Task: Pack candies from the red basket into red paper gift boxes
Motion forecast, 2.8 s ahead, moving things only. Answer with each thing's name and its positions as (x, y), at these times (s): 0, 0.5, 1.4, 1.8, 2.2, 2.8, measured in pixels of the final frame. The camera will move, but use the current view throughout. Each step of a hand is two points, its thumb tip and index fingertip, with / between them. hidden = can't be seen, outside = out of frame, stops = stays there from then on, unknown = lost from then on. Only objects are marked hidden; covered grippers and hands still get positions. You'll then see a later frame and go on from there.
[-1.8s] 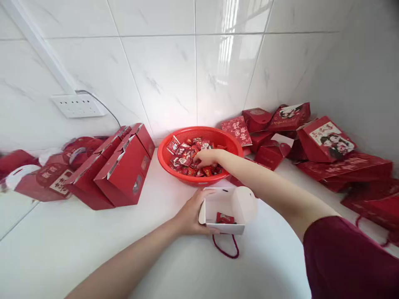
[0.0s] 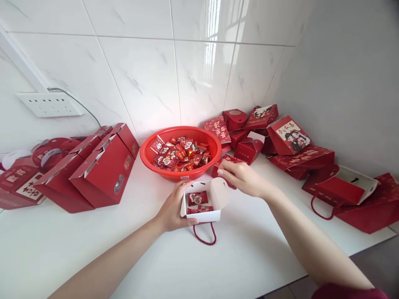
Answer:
red gift box with rounded flaps and cord handle: (202, 202) (215, 217) (215, 220) (209, 212) (206, 225) (201, 232)
left hand: (199, 225)/(193, 182) (190, 235)/(194, 191) (196, 245)/(197, 201) (187, 199)/(194, 188) (204, 199)/(207, 180) (206, 228)/(207, 191)
right hand: (221, 171)/(226, 179) (247, 235)/(217, 195) (217, 201)/(207, 181) (216, 202)/(203, 192) (207, 214)/(197, 196) (211, 219)/(200, 213)

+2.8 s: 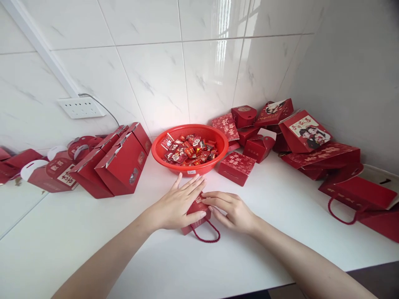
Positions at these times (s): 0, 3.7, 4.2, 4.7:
red gift box with rounded flaps and cord handle: (197, 213) (72, 168) stops
right hand: (213, 209)/(202, 203) (212, 201)/(203, 197) (300, 146)/(297, 140) unknown

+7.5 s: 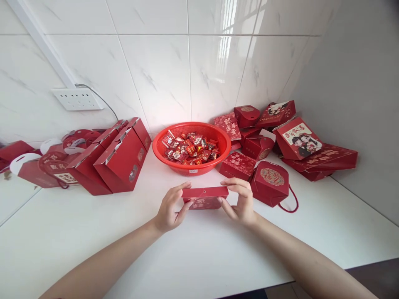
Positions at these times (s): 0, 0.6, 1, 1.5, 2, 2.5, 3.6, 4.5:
red floral gift box with gold lettering: (205, 198) (207, 192) (205, 192) (208, 187) (209, 185) (205, 179) (200, 191) (200, 182)
left hand: (188, 203)/(182, 192) (190, 208)/(191, 198) (189, 203)/(193, 195) (201, 184)/(215, 183) (205, 191)/(207, 198) (198, 174)/(194, 184) (192, 176)/(179, 187) (193, 185)/(181, 197)
right hand: (220, 197)/(228, 188) (227, 200)/(221, 196) (224, 201)/(217, 192) (222, 188)/(217, 186) (219, 198)/(211, 194) (216, 207)/(215, 195) (215, 131)/(211, 131) (205, 161)/(195, 157)

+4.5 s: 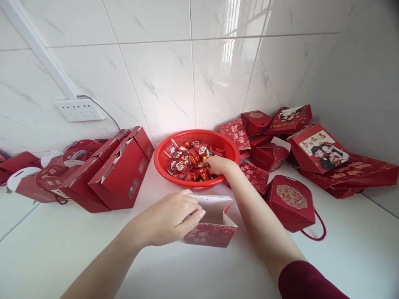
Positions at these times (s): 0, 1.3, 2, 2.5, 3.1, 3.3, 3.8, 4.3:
red floral gift box with gold lettering: (210, 224) (199, 210) (199, 211) (197, 204) (192, 207) (190, 210) stops
red wrapped candies: (206, 169) (201, 193) (202, 185) hidden hidden hidden hidden hidden
left hand: (200, 213)/(186, 229) (190, 190)/(194, 196) (197, 188)/(187, 197) (196, 197)/(198, 193) (188, 186)/(198, 180) (189, 188)/(200, 181) (183, 192)/(192, 183) (183, 193)/(194, 184)
right hand: (212, 174)/(201, 168) (203, 189)/(216, 185) (211, 176)/(221, 178) (226, 161)/(229, 161) (212, 168)/(212, 172) (210, 177)/(211, 179) (204, 187)/(198, 186) (197, 179)/(196, 172)

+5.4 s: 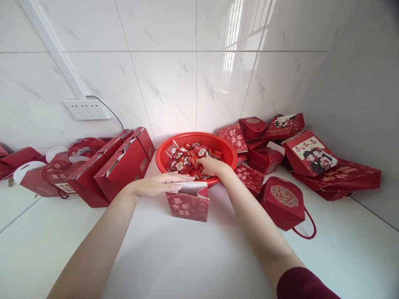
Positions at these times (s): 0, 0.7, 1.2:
right hand: (203, 174)/(197, 170) (191, 164)/(196, 169) (184, 171)/(195, 178)

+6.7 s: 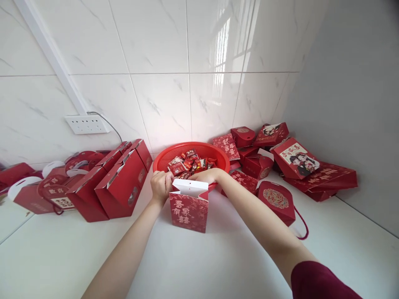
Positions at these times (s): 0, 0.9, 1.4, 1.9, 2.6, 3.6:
red floral gift box with gold lettering: (190, 208) (189, 209) (193, 208) (197, 221) (200, 212) (197, 225)
orange-red wrapped candy: hidden hidden (195, 162) (193, 167) (204, 175) hidden
left hand: (170, 176)/(172, 184) (175, 173)/(175, 182) (190, 207)/(202, 199) (187, 233)/(205, 216) (197, 216)/(206, 205) (191, 208)/(192, 215)
right hand: (194, 191)/(189, 187) (199, 165)/(192, 163) (195, 166)/(192, 164) (195, 170)/(190, 164) (202, 167)/(204, 167) (201, 206)/(207, 206)

